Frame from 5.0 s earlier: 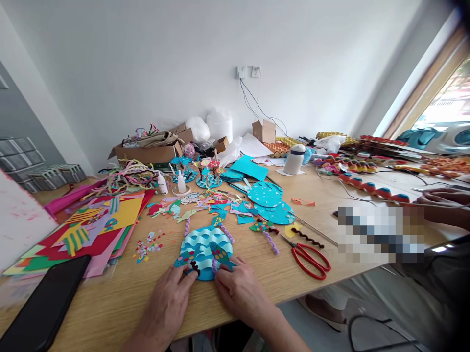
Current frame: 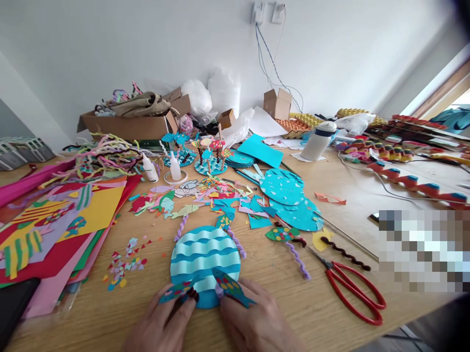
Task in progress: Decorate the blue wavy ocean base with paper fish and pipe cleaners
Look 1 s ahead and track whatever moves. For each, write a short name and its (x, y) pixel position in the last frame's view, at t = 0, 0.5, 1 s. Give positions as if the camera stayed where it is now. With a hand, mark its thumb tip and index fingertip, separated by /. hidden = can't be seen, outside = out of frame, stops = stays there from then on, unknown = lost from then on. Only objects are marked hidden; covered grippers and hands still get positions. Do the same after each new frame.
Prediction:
right hand: (226, 303)/(225, 317) (228, 304)/(231, 326) (227, 305)/(230, 326)

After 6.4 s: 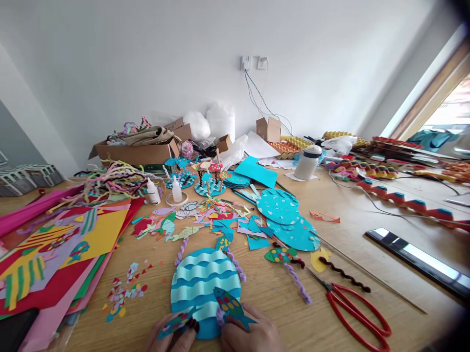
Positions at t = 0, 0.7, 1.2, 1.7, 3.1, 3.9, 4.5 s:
blue paper fish on dark brown pipe cleaner: hidden hidden (178, 322) (180, 324) (181, 326) (190, 306) (184, 323)
right hand: (229, 313)/(226, 329) (230, 323)/(231, 343) (229, 330)/(230, 351) (227, 333)/outside (228, 334)/(228, 351) stops

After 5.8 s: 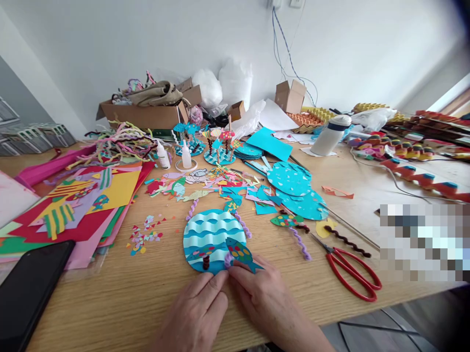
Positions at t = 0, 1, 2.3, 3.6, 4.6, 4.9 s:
blue paper fish on dark brown pipe cleaner: (203, 254) (203, 254) (203, 254) (204, 236) (207, 252) (206, 252)
blue paper fish on purple pipe cleaner: (238, 254) (234, 259) (233, 245) (233, 244) (231, 248) (233, 249)
left hand: (222, 303)/(228, 297) (218, 296)/(226, 289) (225, 301)/(229, 291) (201, 252)/(200, 252) (199, 263)/(206, 263) (201, 263)/(206, 260)
right hand: (235, 273)/(230, 283) (238, 266)/(232, 275) (233, 260)/(227, 263) stops

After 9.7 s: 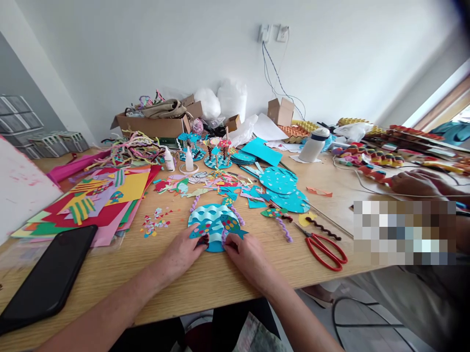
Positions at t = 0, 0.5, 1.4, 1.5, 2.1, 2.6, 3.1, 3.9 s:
left hand: (204, 243)/(209, 242) (200, 243)/(206, 242) (196, 253)/(210, 247) (196, 253)/(210, 247) (195, 253)/(209, 247) (195, 253)/(211, 248) (196, 255)/(211, 250) (191, 257)/(211, 248)
right hand: (226, 243)/(224, 247) (227, 246)/(223, 246) (226, 243)/(223, 245) (227, 243)/(223, 244) (233, 251)/(229, 257) (217, 259)/(206, 248) (213, 256)/(205, 251) (225, 265)/(216, 256)

